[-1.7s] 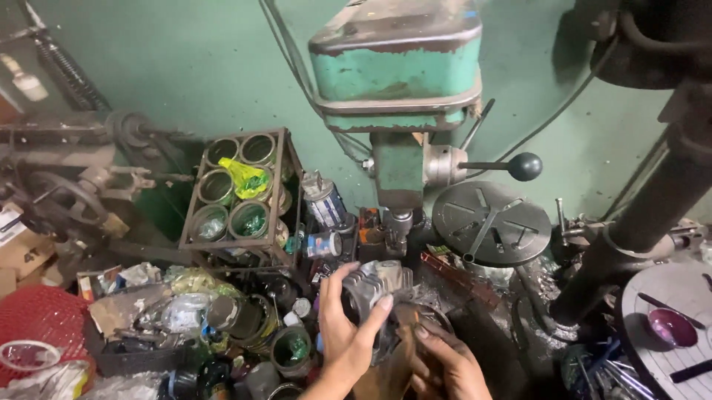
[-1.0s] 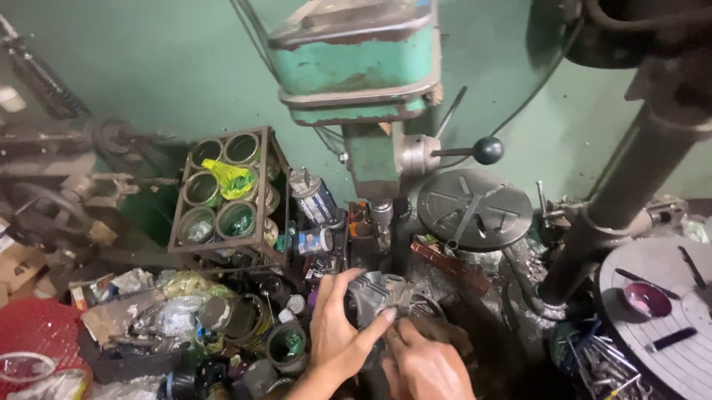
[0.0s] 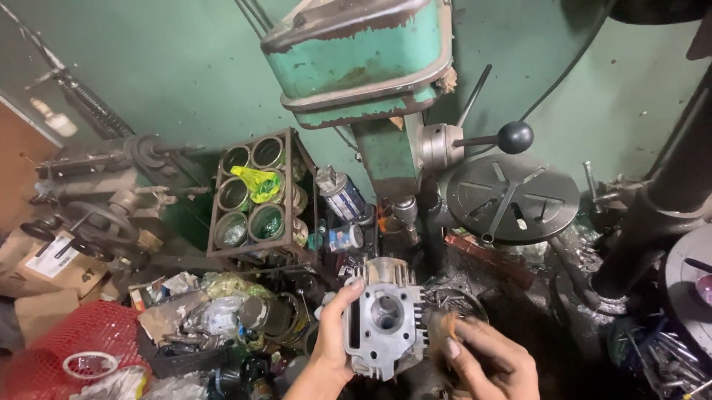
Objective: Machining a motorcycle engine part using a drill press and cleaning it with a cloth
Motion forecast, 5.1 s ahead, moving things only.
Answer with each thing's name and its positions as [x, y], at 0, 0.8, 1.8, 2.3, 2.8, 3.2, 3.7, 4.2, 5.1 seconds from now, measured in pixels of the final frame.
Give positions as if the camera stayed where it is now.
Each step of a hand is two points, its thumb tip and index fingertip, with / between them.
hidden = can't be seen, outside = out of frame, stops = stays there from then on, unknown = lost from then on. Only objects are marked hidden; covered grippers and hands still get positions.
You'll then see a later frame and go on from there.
finned aluminium cylinder head: [384, 319] [391, 314] [407, 316] [410, 317] [404, 311] [408, 323] [400, 326] [408, 328] [409, 330]
brown cloth rag: [443, 350] [413, 350] [502, 332] [468, 349] [432, 343] [422, 355] [483, 355] [513, 340] hidden
left hand: [361, 280]/[382, 290] [400, 303]/[375, 271] [375, 280]/[409, 290] [401, 307]/[382, 264] [407, 307]/[379, 270] [400, 309]/[388, 270] [374, 286]/[385, 297] [392, 302]/[395, 276] [388, 308]/[388, 270]
right hand: [446, 344]/[443, 322] [415, 357]/[410, 328] [533, 309]/[524, 310] [467, 339]/[459, 322] [425, 356]/[415, 339] [430, 359]/[416, 343] [497, 334]/[481, 326] [531, 309]/[523, 300] [491, 316]/[495, 327]

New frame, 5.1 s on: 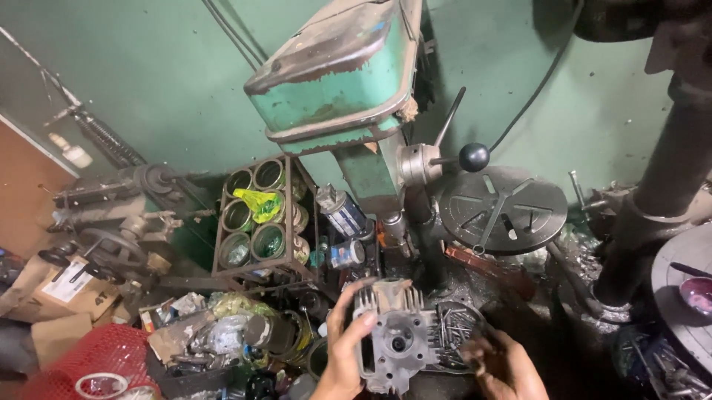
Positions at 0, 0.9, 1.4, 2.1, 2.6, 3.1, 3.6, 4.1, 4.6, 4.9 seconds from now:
finned aluminium cylinder head: [394, 336] [381, 328] [391, 327] [392, 326] [400, 331] [397, 328] [393, 328] [397, 334] [388, 325] [377, 324]
small dark scraper blade: [530, 220] [530, 220] [530, 220] [530, 220] [530, 220] [530, 220] [530, 220] [548, 216] hidden hidden
left hand: [372, 314]/[375, 280] [348, 303]/[353, 279] [382, 314]/[366, 276] [392, 332]/[375, 281] [401, 342]/[387, 289] [403, 334]/[386, 288] [398, 323]/[381, 284] [378, 299]/[380, 296] [361, 285]/[367, 292] [351, 287]/[376, 303]
right hand: [484, 323]/[488, 334] [479, 317]/[466, 305] [440, 363]/[438, 365] [430, 368]/[424, 366] [429, 366]/[425, 367] [420, 368]/[418, 349] [403, 368]/[407, 352] [540, 226]/[554, 214] [505, 214]/[502, 221] [476, 300]/[480, 282]

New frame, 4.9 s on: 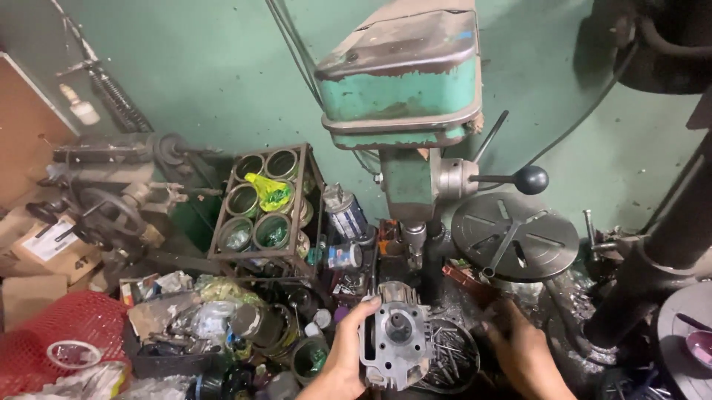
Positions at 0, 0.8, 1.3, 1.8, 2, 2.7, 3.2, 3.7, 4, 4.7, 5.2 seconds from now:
finned aluminium cylinder head: [396, 337] [406, 341] [412, 342] [410, 338] [408, 341] [401, 335] [402, 340] [402, 345] [398, 348] [394, 352] [393, 352]
small dark scraper blade: hidden [432, 373] [432, 368] [426, 363] [424, 361] [418, 355] [418, 364] [418, 375] hidden hidden hidden
left hand: [376, 295]/[393, 315] [394, 299]/[380, 305] [405, 303]/[398, 303] [413, 320]/[393, 295] [412, 324]/[391, 296] [403, 321]/[380, 288] [407, 325]/[387, 298] [403, 322]/[387, 296] [416, 341]/[390, 302] [408, 343]/[387, 308] [406, 356]/[389, 314]
right hand: [486, 326]/[490, 309] [435, 369]/[428, 365] [433, 364]/[426, 362] [431, 365]/[424, 355] [431, 366]/[424, 361] [425, 357]/[417, 350] [421, 390]/[412, 355] [424, 361]/[411, 360] [416, 391]/[406, 376] outside/[408, 386] outside/[412, 395]

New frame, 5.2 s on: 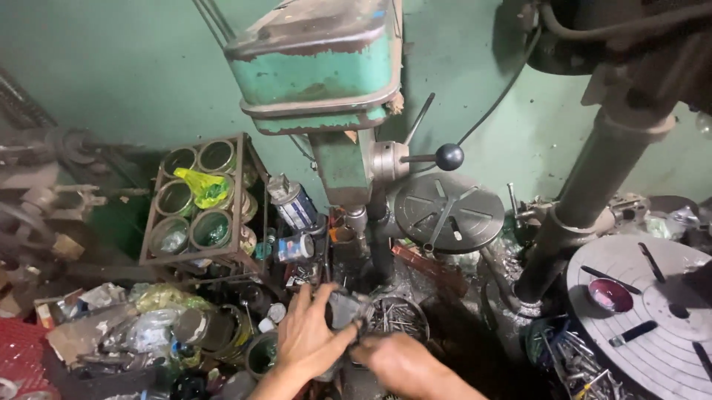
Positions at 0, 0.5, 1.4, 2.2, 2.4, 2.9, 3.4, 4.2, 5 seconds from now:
finned aluminium cylinder head: [343, 326] [349, 318] [346, 315] [342, 324] [343, 326] [352, 328] [356, 325] [366, 333] [364, 328]
small dark scraper blade: hidden hidden [360, 332] [354, 334] [353, 336] [368, 337] [373, 336] [381, 350] [380, 346]
left hand: [355, 327]/[337, 290] [356, 326]/[338, 285] [347, 296]/[336, 274] [345, 305]/[335, 282] [349, 308]/[335, 281] [358, 318]/[341, 291] [361, 316]/[347, 290] [368, 324]/[356, 298] [370, 322]/[354, 293]
right hand: [370, 367]/[365, 362] [370, 360]/[363, 359] [361, 329]/[354, 338] [357, 341]/[353, 349] [355, 346]/[349, 347] [370, 338]/[363, 347] [377, 338]/[367, 339] [383, 343]/[375, 356] [385, 345]/[383, 356]

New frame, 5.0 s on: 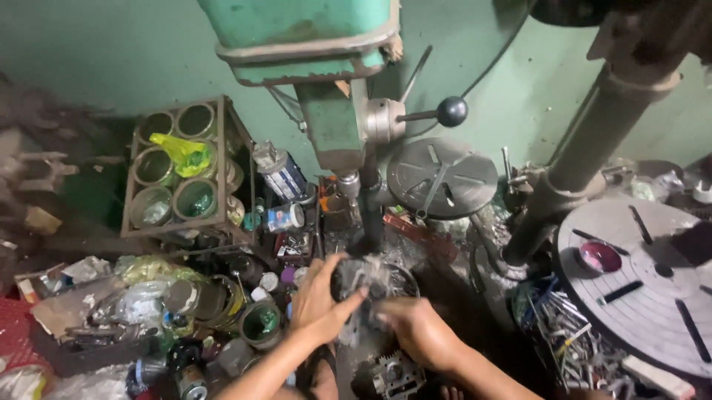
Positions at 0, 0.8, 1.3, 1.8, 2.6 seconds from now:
finned aluminium cylinder head: [360, 297] [352, 333] [361, 311] [340, 291] [366, 348]
small dark scraper blade: [376, 314] [362, 330] [373, 319] [419, 281] [498, 217]
left hand: [367, 291]/[351, 262] [349, 317]/[346, 294] [352, 306]/[344, 279] [347, 310]/[337, 278] [379, 351]/[361, 336]
right hand: [381, 313]/[378, 324] [361, 383]/[380, 356] [379, 316]/[370, 318] [431, 260]/[421, 254] [501, 226]/[502, 233]

